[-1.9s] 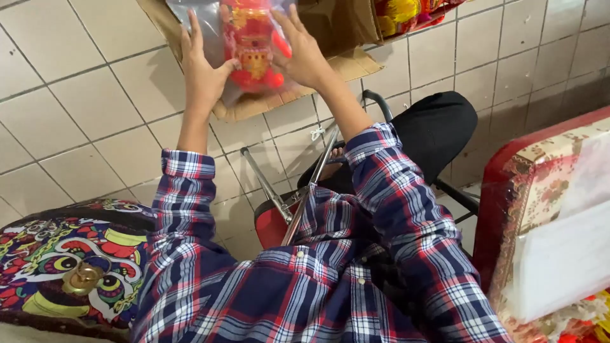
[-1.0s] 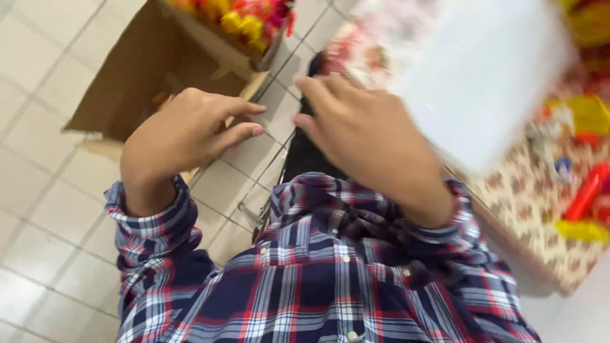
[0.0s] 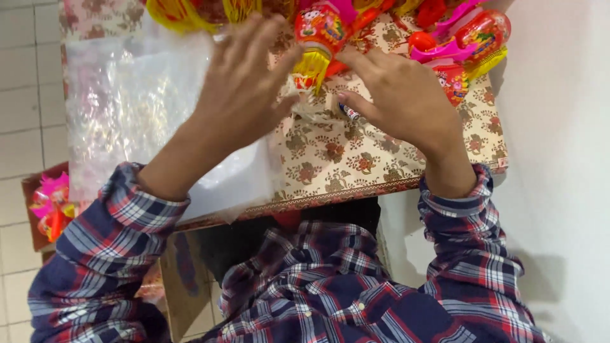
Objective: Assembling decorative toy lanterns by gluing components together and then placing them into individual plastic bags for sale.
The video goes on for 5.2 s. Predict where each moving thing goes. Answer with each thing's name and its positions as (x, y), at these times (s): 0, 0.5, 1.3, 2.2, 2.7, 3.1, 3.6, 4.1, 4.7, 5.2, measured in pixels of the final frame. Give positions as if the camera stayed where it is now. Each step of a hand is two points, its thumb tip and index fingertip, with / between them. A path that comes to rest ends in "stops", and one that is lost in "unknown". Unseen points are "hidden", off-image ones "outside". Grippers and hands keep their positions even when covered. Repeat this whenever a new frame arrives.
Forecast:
large red lantern with yellow tassel: hidden outside outside outside (257, 58) (256, 80) (249, 78) (265, 63) stops
orange lantern handle tube: hidden hidden hidden outside (86, 146) (187, 148) (217, 122) (237, 109) (248, 94) (225, 98)
orange pointed handle cap: hidden hidden hidden outside (125, 120) (227, 139) (260, 114) (269, 109) (288, 108) (271, 105)
left hand: (301, 95)/(299, 42) (311, 43)/(304, 31) outside (287, 16)/(273, 12) (102, 155)/(95, 120) (202, 166)/(198, 137) (225, 136)/(222, 120) (233, 107)/(254, 93) (229, 82)/(251, 83) (251, 110)/(237, 79)
right hand: (335, 96)/(341, 55) (339, 43)/(358, 4) outside (600, 61)/outside (313, 116)/(297, 41) (312, 109)/(281, 60) (264, 146)/(244, 96) (257, 124)/(251, 93) (267, 113)/(271, 86) (256, 107)/(253, 88)

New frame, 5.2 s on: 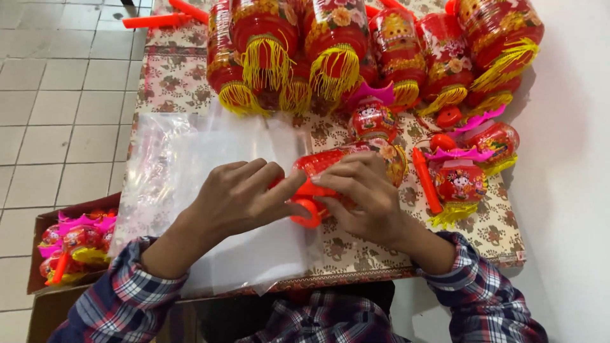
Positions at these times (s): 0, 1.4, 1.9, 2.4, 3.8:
orange lantern handle tube: (289, 186) (280, 149) (301, 189) (296, 188) (315, 202)
orange pointed handle cap: (319, 189) (301, 142) (298, 91) (237, 105) (237, 105)
left hand: (309, 198)/(303, 172) (287, 152)/(260, 172) (305, 204)/(307, 184) (307, 201)/(313, 178) (320, 214)/(328, 194)
right hand: (314, 195)/(315, 181) (304, 156)/(301, 146) (297, 103)/(303, 78) (412, 189)/(415, 188) (389, 202)/(395, 189)

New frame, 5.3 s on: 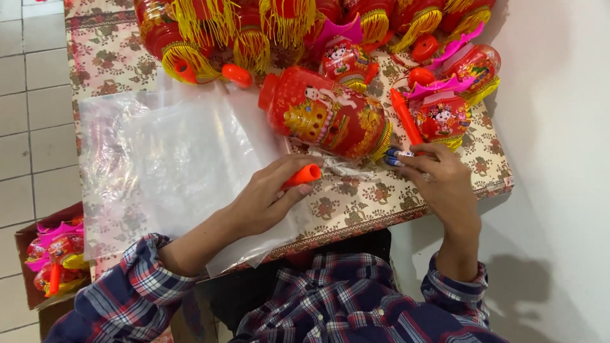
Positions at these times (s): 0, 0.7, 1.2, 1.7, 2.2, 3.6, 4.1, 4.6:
orange lantern handle tube: (303, 175) (300, 185) (297, 184) (300, 184) (299, 184) (291, 169) (286, 170) (226, 136)
blue and white battery: (396, 162) (328, 189) (328, 180) (312, 183) hidden hidden hidden hidden
blue and white battery: (401, 153) (401, 153) (401, 153) (401, 153) (397, 161) (311, 160) (300, 162) (267, 140)
left hand: (311, 184)/(322, 165) (310, 196)/(318, 173) (309, 193)/(317, 167) (312, 193)/(319, 168) (307, 193)/(315, 173) (298, 178)/(305, 153) (295, 175)/(301, 154) (233, 134)/(231, 122)
right hand: (398, 170)/(400, 158) (334, 197)/(342, 196) (335, 188)/(349, 184) (308, 189)/(308, 189) (392, 171)/(400, 156) (315, 164)/(317, 163) (309, 171)/(300, 166) (308, 147)/(312, 81)

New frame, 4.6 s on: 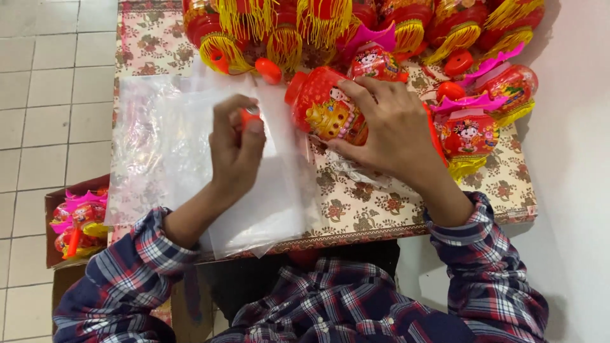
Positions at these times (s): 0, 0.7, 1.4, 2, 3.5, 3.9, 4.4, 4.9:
large red lantern with yellow tassel: (341, 112) (391, 73) (358, 128) (374, 125) stops
orange lantern handle tube: (249, 120) (248, 114) (259, 125) (283, 139) (296, 161) (282, 151) (293, 142) (287, 136)
orange pointed handle cap: (218, 60) (262, 129) (281, 127) (319, 129) (314, 158) (314, 149) (323, 143) (325, 137)
blue and white battery: (286, 125) (250, 101) (264, 112) (295, 130) hidden hidden hidden hidden
left hand: (255, 119)/(255, 107) (288, 137)/(277, 109) (293, 138)/(286, 129) (290, 144)/(291, 127) (298, 161)/(310, 160) (295, 168)/(292, 140) (297, 151)/(291, 129) (276, 127)/(271, 133)
right hand: (326, 143)/(338, 78) (408, 127)/(443, 39) (352, 163)/(334, 102) (328, 134)/(327, 120) (317, 164)/(314, 155) (314, 158)/(315, 144) (322, 149)/(323, 133) (324, 146)/(325, 131)

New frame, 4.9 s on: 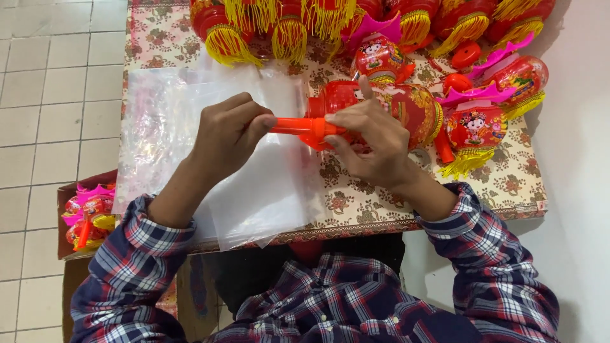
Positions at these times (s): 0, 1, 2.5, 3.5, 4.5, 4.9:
large red lantern with yellow tassel: (377, 114) (377, 114) (377, 114) (366, 101) (336, 81) (339, 80)
orange lantern handle tube: (288, 125) (286, 123) (295, 133) (249, 98) stops
orange pointed handle cap: (326, 127) (331, 120) (323, 128) (268, 74) (255, 63) (256, 70)
left hand: (276, 116)/(272, 122) (292, 135)/(281, 98) (299, 147)/(283, 133) (259, 111)/(252, 79) (247, 99)/(266, 87) (246, 95)/(270, 93)
right hand: (324, 133)/(324, 118) (333, 125)/(331, 105) (323, 127)/(325, 119) (365, 137)/(366, 69) (366, 90)/(365, 57) (366, 92)/(368, 55)

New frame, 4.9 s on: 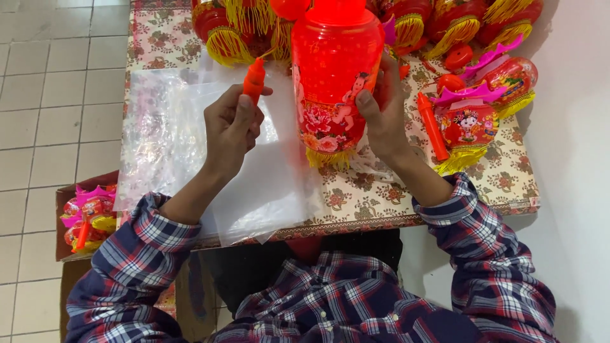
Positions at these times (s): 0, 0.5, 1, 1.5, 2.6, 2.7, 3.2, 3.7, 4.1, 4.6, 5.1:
large red lantern with yellow tassel: (336, 80) (340, 76) (365, 81) (364, 101) (372, 117) stops
orange lantern handle tube: (251, 93) (251, 91) (256, 89) (254, 106) (284, 132) (285, 131) (280, 138) (281, 133) (283, 132) stops
orange pointed handle cap: (256, 71) (255, 69) (265, 75) (273, 95) (299, 128) (300, 127) (298, 136) (300, 130) stops
left hand: (247, 93)/(270, 93) (250, 93)/(269, 91) (256, 89)/(260, 92) (268, 105)/(259, 97) (290, 138)/(287, 129) (293, 137)/(287, 128) (285, 147)/(284, 142) (286, 139)/(284, 126) (287, 132)/(282, 125) (295, 135)/(286, 120) (297, 137)/(285, 121)
right hand: (362, 90)/(364, 56) (361, 90)/(370, 48) (365, 116)/(383, 46) (354, 132)/(365, 64) (298, 138)/(306, 120) (301, 140)/(309, 120) (298, 147)/(302, 126) (298, 140)/(310, 118) (293, 137)/(301, 112) (301, 133)/(311, 112) (296, 139)/(306, 116)

